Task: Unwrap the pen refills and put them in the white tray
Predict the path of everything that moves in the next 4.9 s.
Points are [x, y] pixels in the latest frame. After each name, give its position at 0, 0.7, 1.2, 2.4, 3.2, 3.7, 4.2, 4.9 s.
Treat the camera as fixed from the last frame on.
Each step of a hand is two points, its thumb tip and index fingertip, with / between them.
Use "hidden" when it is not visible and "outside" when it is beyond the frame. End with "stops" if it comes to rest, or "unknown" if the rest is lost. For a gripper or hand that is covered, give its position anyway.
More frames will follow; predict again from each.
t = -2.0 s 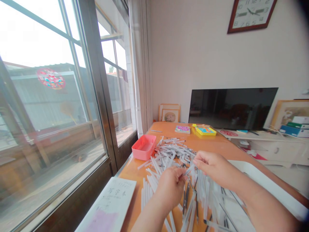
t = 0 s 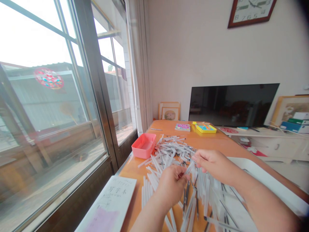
translucent pen barrel: [187, 171] [187, 169] [186, 168] [158, 153] stops
left hand: [189, 178]/[188, 185] [188, 176]/[185, 178] [187, 174]/[183, 181] [163, 154]/[163, 159] [163, 153]/[163, 158] stops
right hand: [194, 157]/[198, 166] [189, 154]/[195, 165] [187, 153]/[192, 164] [191, 162]/[187, 161] [187, 160]/[187, 162] [188, 171]/[187, 171] unknown

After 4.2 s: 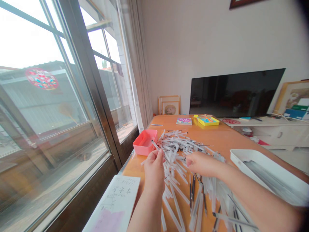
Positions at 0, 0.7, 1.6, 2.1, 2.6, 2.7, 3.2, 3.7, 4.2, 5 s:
translucent pen barrel: [158, 149] [159, 150] [173, 159] [176, 159] [181, 160] [183, 160] [186, 161] [187, 161] [187, 161] [227, 148]
left hand: [164, 149]/[163, 152] [164, 150]/[164, 153] [171, 151]/[170, 158] [175, 153]/[173, 161] [182, 155]/[179, 163] [183, 156]/[180, 163] [185, 156]/[183, 163] [186, 157]/[185, 164] [186, 157]/[183, 164] [190, 159]/[188, 159]

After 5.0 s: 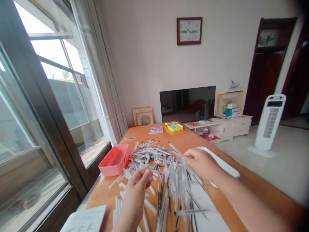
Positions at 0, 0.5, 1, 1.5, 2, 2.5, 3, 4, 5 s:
translucent pen barrel: [180, 153] [210, 162] hidden hidden hidden hidden hidden hidden hidden
translucent pen barrel: hidden hidden hidden hidden hidden hidden [133, 175] [140, 179] [140, 182]
left hand: [150, 170]/[151, 171] [148, 170]/[150, 172] [143, 168]/[144, 170] [135, 167]/[136, 169] [129, 168]/[131, 170] [128, 168]/[130, 169] [135, 171]/[136, 172] [140, 171]/[141, 174] [139, 171]/[140, 173]
right hand: [187, 159]/[186, 163] [213, 168]/[218, 170] unknown

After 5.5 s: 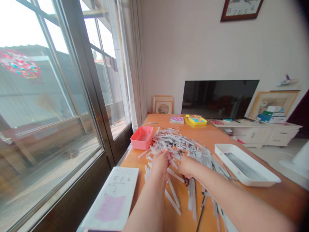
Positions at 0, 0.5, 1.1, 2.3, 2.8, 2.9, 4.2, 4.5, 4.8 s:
translucent pen barrel: [170, 159] [169, 158] [170, 158] [184, 153] [186, 155] [186, 155] [171, 147] stops
thin pen refill: hidden hidden [187, 176] [199, 134] [197, 137] [197, 137] hidden hidden hidden
left hand: [170, 148]/[169, 151] [168, 149]/[168, 150] [169, 148]/[168, 151] [188, 155]/[189, 156] [189, 158]/[189, 161] [189, 158]/[189, 161] [176, 147]/[175, 148] stops

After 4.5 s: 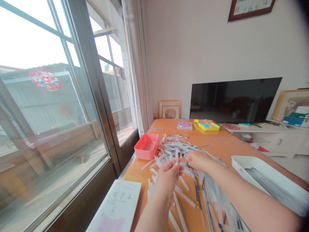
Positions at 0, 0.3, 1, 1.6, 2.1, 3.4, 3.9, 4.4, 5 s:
translucent pen barrel: [177, 161] [177, 160] [183, 163] [200, 171] [200, 172] stops
small pen tip: hidden hidden [196, 155] [205, 158] [205, 161] hidden hidden hidden hidden
left hand: [181, 162]/[181, 163] [181, 162]/[181, 163] [190, 166]/[190, 168] [204, 176]/[206, 177] [205, 178]/[207, 180] [207, 181]/[206, 186] [207, 181]/[207, 183] [207, 180]/[205, 185] [207, 180]/[204, 185]
right hand: [192, 163]/[191, 164] [192, 163]/[190, 164] [198, 155]/[196, 157] [212, 160]/[209, 160] [209, 163]/[206, 162] [203, 161]/[212, 169] stops

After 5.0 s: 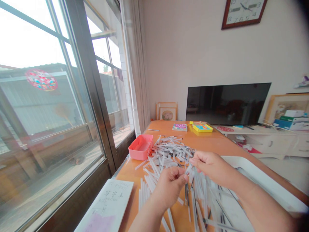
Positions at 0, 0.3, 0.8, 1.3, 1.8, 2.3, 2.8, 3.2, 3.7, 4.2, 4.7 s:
translucent pen barrel: [188, 171] [187, 170] [186, 169] [186, 169] [185, 166] [176, 163] [159, 156] [157, 155] [156, 155] [163, 164] [166, 165]
left hand: [191, 177]/[189, 182] [189, 174]/[190, 181] [189, 174]/[184, 179] [189, 174]/[185, 179] [184, 170]/[186, 180] [178, 166]/[176, 172] [163, 157]/[163, 162] [161, 156]/[160, 161] [160, 155]/[159, 160] [161, 156]/[159, 161] [165, 157]/[163, 164]
right hand: [191, 160]/[197, 169] [190, 156]/[197, 166] [187, 156]/[194, 167] [189, 158]/[190, 166] [188, 155]/[188, 160] [187, 154]/[184, 159] [180, 171]/[178, 173] [173, 170]/[172, 171] [174, 173]/[172, 175] [180, 174]/[179, 176] [179, 173]/[177, 176]

